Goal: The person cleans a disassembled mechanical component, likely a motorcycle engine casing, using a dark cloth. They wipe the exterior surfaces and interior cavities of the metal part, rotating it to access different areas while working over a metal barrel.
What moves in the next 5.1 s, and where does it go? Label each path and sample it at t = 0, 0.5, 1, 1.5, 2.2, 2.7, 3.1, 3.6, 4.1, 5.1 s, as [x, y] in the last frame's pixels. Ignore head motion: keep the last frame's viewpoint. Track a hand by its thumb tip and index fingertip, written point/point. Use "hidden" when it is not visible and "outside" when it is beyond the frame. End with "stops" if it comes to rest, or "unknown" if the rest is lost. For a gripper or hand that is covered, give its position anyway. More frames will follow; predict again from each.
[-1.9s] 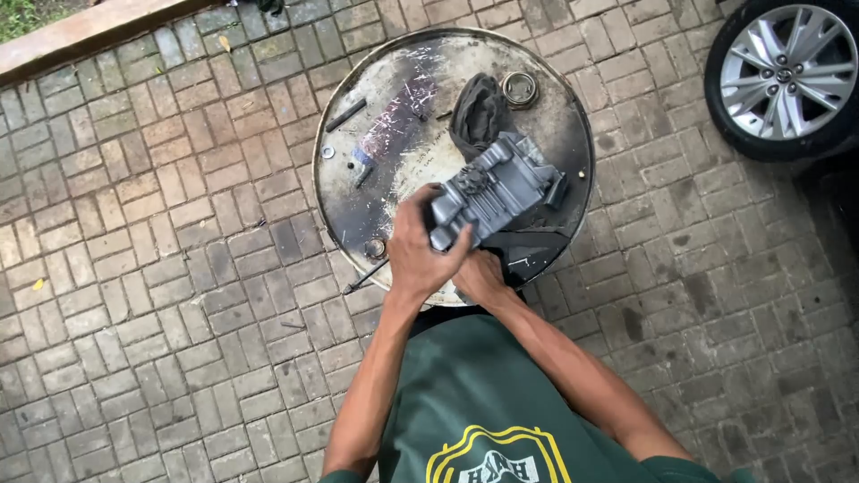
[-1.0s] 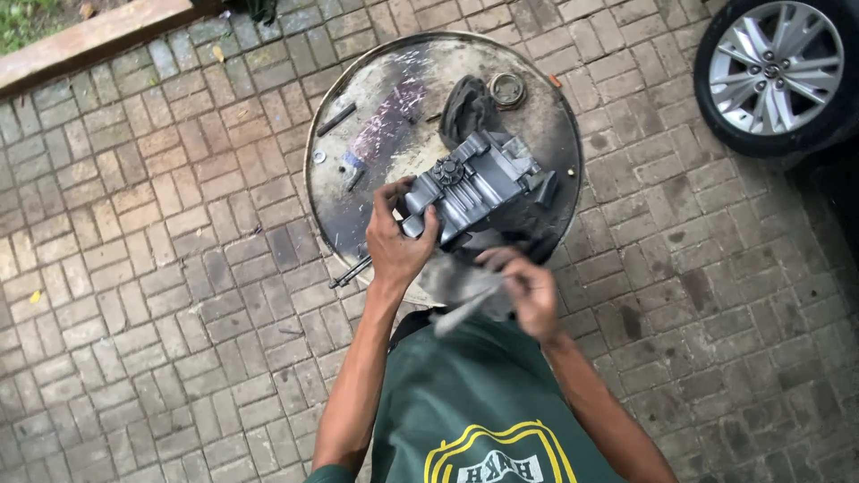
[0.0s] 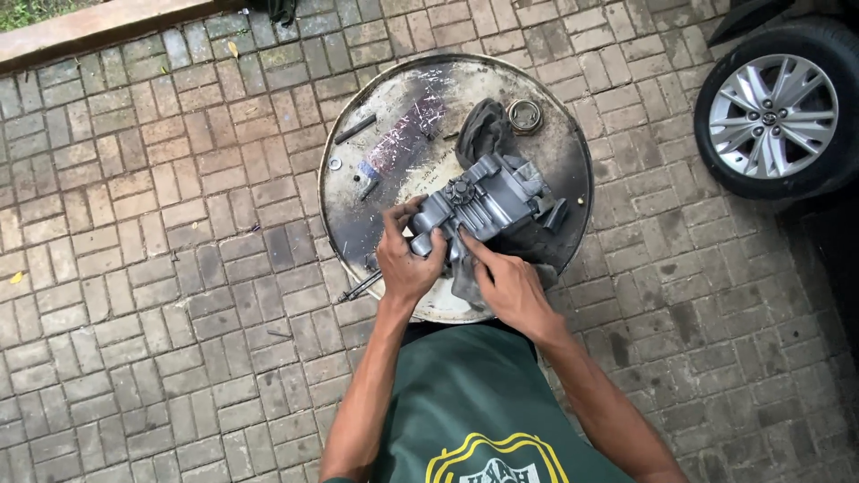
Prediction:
grey metal engine casing: [476, 204] [477, 199] [481, 205] [485, 208] [485, 211] [483, 209] [479, 209] [476, 209] [478, 205] [491, 215]
dark grey wiping rag: [472, 275] [472, 271] [476, 280] [474, 276] [495, 292] [493, 262] [482, 257] [484, 253] [484, 244] [498, 267]
left hand: [440, 232]/[416, 217] [434, 231]/[409, 217] [431, 232]/[410, 222] [436, 234]/[414, 222] [438, 236]/[414, 222] [438, 236]/[414, 223] [439, 234]/[414, 223] [438, 236]/[412, 225] [442, 240]/[419, 231] [450, 245]/[425, 232]
right hand: [485, 260]/[461, 233] [489, 277]/[468, 243] [487, 288]/[468, 247] [476, 284]/[458, 238] [515, 271]/[497, 257] [480, 249]/[485, 242] [486, 261]/[470, 240] [483, 281]/[468, 234] [467, 270]/[463, 211] [472, 281]/[488, 223]

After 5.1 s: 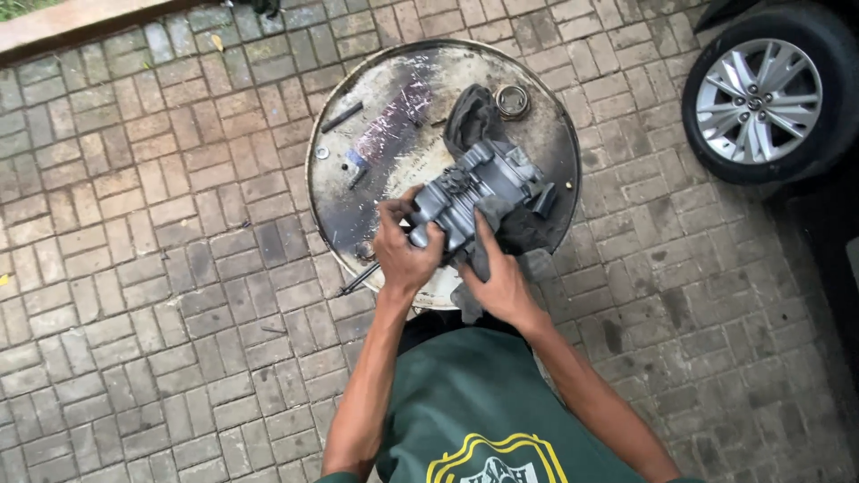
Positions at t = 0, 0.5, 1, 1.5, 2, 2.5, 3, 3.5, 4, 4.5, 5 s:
grey metal engine casing: [475, 195] [472, 195] [484, 197] [466, 192] [465, 192] [452, 188] [418, 171] [416, 167] [449, 160] [459, 194] [461, 203]
dark grey wiping rag: [483, 248] [482, 253] [485, 261] [479, 259] [462, 267] [452, 261] stops
left hand: [435, 226]/[409, 214] [433, 225]/[405, 214] [446, 234]/[420, 224] [428, 220]/[399, 207] [426, 221]/[399, 207] [393, 196]/[387, 193] [346, 166]/[333, 180] [348, 143]/[354, 156] [351, 138]/[363, 155] [376, 182]/[387, 194] [379, 198]/[383, 211]
right hand: [458, 262]/[472, 204] [481, 275]/[475, 221] [486, 253]/[491, 195] [444, 303]/[449, 275] [461, 275]/[453, 263] [531, 257]/[498, 264] [466, 191]/[491, 162] [467, 175]/[470, 157] [500, 133]/[496, 118] [505, 162]/[500, 150] [505, 173]/[501, 162]

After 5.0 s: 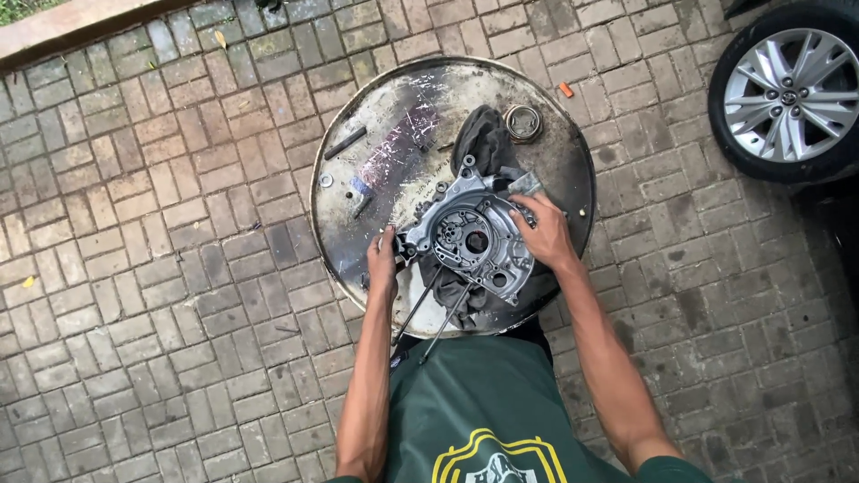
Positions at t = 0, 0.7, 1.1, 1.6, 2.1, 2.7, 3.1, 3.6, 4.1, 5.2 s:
dark grey wiping rag: [463, 302] [463, 302] [463, 302] [463, 302] [463, 302] [463, 302] [462, 309] [468, 310] [471, 303] [486, 298]
crumpled dark rag: [526, 295] [526, 295] [526, 295] [526, 295] [526, 295] [526, 295] [555, 277] [577, 260] [570, 248] [576, 241]
left hand: [384, 229]/[388, 241] [392, 257]/[374, 240] [444, 207]/[440, 210] [366, 219]/[388, 231] [398, 295]/[396, 288] [466, 328]/[444, 311] [476, 326]/[443, 303] [485, 325]/[471, 307] [479, 318]/[469, 304] [479, 292]/[467, 305]
right hand: [513, 212]/[509, 199] [583, 262]/[582, 251] [577, 311]/[572, 303] [570, 310]/[559, 308] [521, 308]/[519, 294] [549, 284]/[542, 267] [537, 294]/[535, 286] [609, 226]/[603, 221] [581, 249]/[592, 219] [555, 282]/[543, 262]

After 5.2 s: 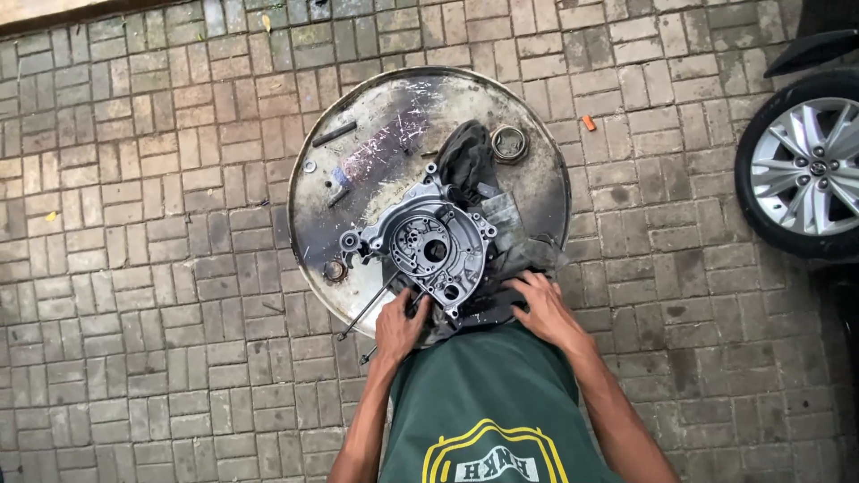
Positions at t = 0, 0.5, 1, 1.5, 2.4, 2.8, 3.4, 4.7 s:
grey metal engine casing: [429, 244] [424, 238] [405, 214] [435, 246] [441, 251] [446, 241] [445, 246] [446, 225]
left hand: [429, 301]/[417, 311] [411, 289]/[401, 299] [388, 265]/[371, 271] [397, 239]/[368, 253] [442, 172]/[426, 177] [447, 165]/[433, 172] [433, 158]/[418, 163] [395, 187]/[402, 201]
right hand: [511, 307]/[505, 285] [476, 251]/[463, 212] [440, 228]/[452, 206] [455, 205]/[471, 214] [485, 208]/[484, 229] [490, 210]/[488, 230] [489, 212]/[499, 245] [468, 208]/[499, 214]

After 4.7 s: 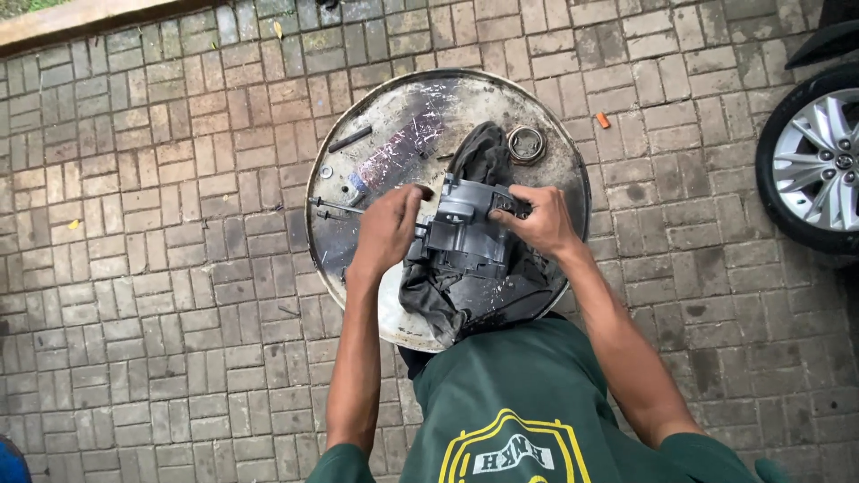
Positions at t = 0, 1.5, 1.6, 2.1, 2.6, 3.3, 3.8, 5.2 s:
grey metal engine casing: [467, 228] [449, 213] [447, 215] [459, 226] [478, 250] [476, 248] [479, 241] [465, 261]
left hand: [419, 191]/[425, 205] [396, 249]/[397, 247] [404, 245]/[406, 243] [409, 262]/[422, 260] [428, 292]/[441, 290] [425, 287]/[442, 281] [401, 287]/[389, 260] [417, 230]/[402, 258]
right hand: [490, 211]/[522, 216] [451, 172]/[484, 147] [452, 172]/[495, 129] [476, 169]/[474, 130] [508, 193]/[507, 155] [498, 223]/[509, 153] [532, 191]/[541, 184] [510, 238]/[498, 249]

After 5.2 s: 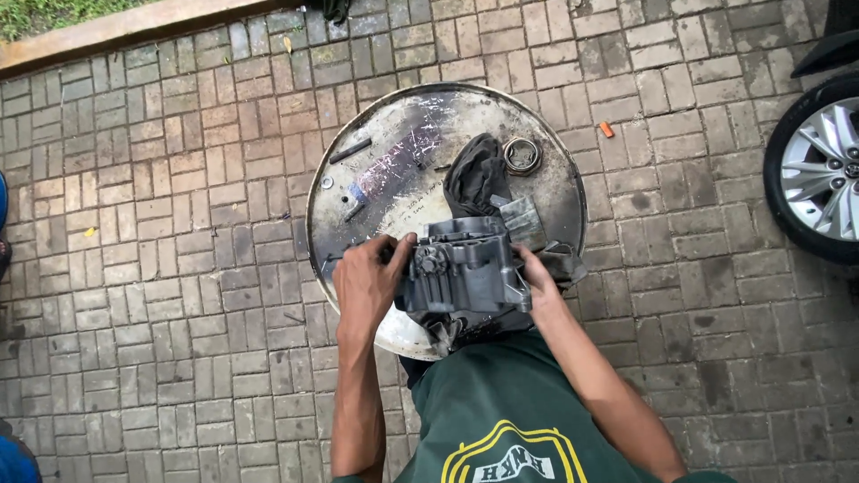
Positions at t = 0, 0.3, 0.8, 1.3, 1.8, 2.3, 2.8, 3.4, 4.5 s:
grey metal engine casing: [460, 268] [462, 276] [448, 277] [431, 250] [421, 238] [403, 252] [407, 270] [412, 265] [404, 271]
dark grey wiping rag: [454, 326] [454, 326] [454, 326] [454, 326] [454, 326] [454, 326] [454, 326] [454, 326] [464, 345]
left hand: [409, 238]/[396, 265] [424, 249]/[404, 269] [413, 249]/[396, 259] [384, 228]/[374, 243] [371, 226]/[365, 243] [352, 238]/[346, 259] [352, 253]/[347, 277] [353, 245]/[351, 263] [344, 253]/[339, 268]
right hand: [507, 246]/[496, 257] [504, 257]/[491, 268] [487, 257]/[475, 269] [489, 241]/[478, 253] [489, 237]/[480, 250] [480, 243]/[473, 252] [485, 255]/[477, 261] [547, 322]/[536, 303] [586, 349]/[564, 348]

